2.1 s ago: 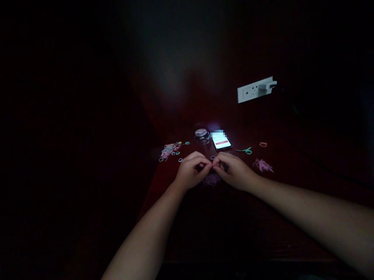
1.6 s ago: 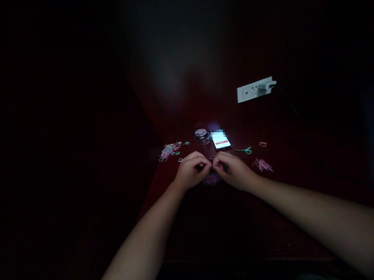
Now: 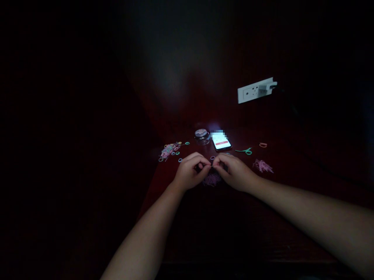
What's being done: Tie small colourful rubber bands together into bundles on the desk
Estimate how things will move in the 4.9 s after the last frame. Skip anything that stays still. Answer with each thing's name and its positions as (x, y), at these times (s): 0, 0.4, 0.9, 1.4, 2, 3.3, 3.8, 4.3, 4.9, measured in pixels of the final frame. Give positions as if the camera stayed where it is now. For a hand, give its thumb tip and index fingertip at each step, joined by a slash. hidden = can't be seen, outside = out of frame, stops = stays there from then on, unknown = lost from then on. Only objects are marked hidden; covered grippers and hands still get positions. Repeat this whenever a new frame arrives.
thin yellow-green rubber band: (212, 165) (211, 162) (212, 162) (211, 163) (211, 164) (212, 164) (176, 162) (187, 183) hidden
left hand: (209, 166)/(210, 165) (207, 164)/(209, 163) (207, 162)/(208, 163) (208, 163)/(209, 164) (209, 164)/(210, 163) (207, 164)/(207, 164) (177, 165)/(178, 166) (184, 184)/(185, 185) (175, 165)/(170, 162)

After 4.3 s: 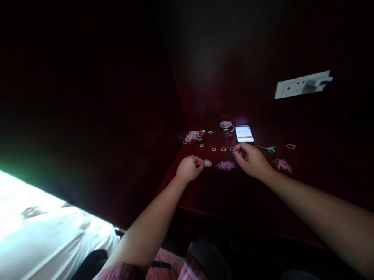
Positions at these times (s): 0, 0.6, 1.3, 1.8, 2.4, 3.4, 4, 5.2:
thin purple rubber band: hidden hidden (222, 143) (232, 147) (232, 148) stops
left hand: (202, 163)/(202, 164) (196, 148)/(192, 145) (218, 144)/(219, 142) (228, 148)/(229, 146) (228, 149)/(229, 145) (228, 152)/(230, 146) stops

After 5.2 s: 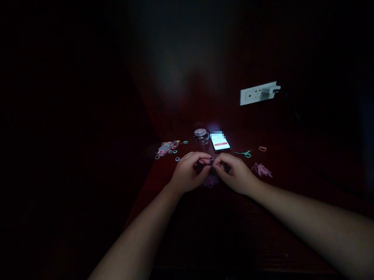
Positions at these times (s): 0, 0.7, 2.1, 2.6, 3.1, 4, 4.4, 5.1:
left hand: (209, 167)/(212, 159) (210, 168)/(211, 167) (208, 166)/(208, 166) (208, 166)/(208, 166) (208, 166)/(208, 166) (209, 169)/(209, 171) (208, 166)/(208, 166) (209, 170)/(211, 164)

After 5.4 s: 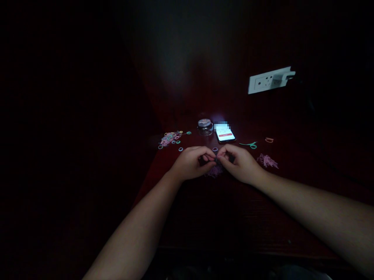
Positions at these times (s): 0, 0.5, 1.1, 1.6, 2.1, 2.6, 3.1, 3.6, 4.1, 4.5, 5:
thin purple rubber band: (216, 159) (203, 160) hidden hidden hidden hidden hidden hidden hidden hidden hidden
light blue hair tie: (181, 149) (181, 149) (181, 149) (181, 149) (181, 149) (182, 151) (209, 152) (217, 155) (217, 156) (218, 155) (220, 156)
left hand: (215, 163)/(216, 159) (199, 160)/(202, 161) (204, 181)/(209, 167) (177, 149)/(181, 145) (175, 152)/(176, 146) (181, 151)/(183, 153) (205, 150)/(207, 150) (214, 158)/(218, 154) (214, 159)/(213, 157) (217, 162)/(218, 158) (218, 162)/(216, 160)
right hand: (219, 158)/(218, 160) (216, 163)/(214, 165) (228, 158)/(221, 159) (227, 162)/(219, 163) (224, 159)/(216, 160) (223, 160)/(217, 163) (219, 163)/(217, 162) (218, 159)/(218, 163) (220, 159)/(219, 160) stops

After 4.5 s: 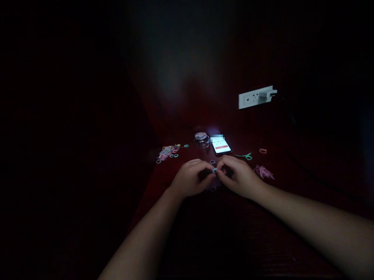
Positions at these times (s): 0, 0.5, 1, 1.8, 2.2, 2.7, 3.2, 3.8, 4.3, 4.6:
light blue hair tie: (215, 170) (217, 171) (215, 168) (214, 170) (213, 170) (233, 147) (237, 153) (243, 152) (227, 158) (227, 160)
left hand: (214, 176)/(216, 172) (215, 176)/(213, 173) (211, 171)/(211, 170) (211, 173)/(214, 170) (211, 172)/(212, 170) (207, 169)/(209, 168) (208, 170)/(209, 169) (199, 163)/(202, 163) stops
right hand: (219, 171)/(219, 173) (219, 171)/(220, 173) (218, 171)/(216, 172) (217, 171)/(217, 173) (218, 171)/(216, 172) (234, 150)/(234, 152) (241, 152)/(238, 152) (245, 150)/(242, 150) (228, 157)/(227, 157) (229, 157)/(228, 157)

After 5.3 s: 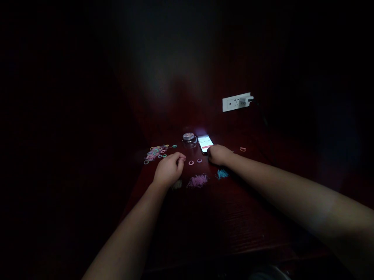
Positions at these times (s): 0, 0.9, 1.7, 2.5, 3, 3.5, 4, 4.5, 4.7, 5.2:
thin dark rubber band: hidden hidden hidden (170, 160) (197, 160) (204, 165) stops
left hand: (182, 159)/(185, 160) (166, 164)/(158, 161) (165, 160)/(155, 159) (169, 160)/(168, 158) (195, 160)/(193, 158) (203, 165)/(202, 162) (204, 168)/(205, 163) (202, 167)/(203, 166) stops
right hand: (210, 159)/(210, 158) (213, 160)/(214, 162) (212, 159)/(214, 162) (213, 159)/(215, 163) (207, 170)/(203, 162) (207, 169)/(205, 166) (209, 166)/(206, 167) (209, 165)/(208, 167) (210, 165)/(208, 167) (213, 165)/(209, 165)

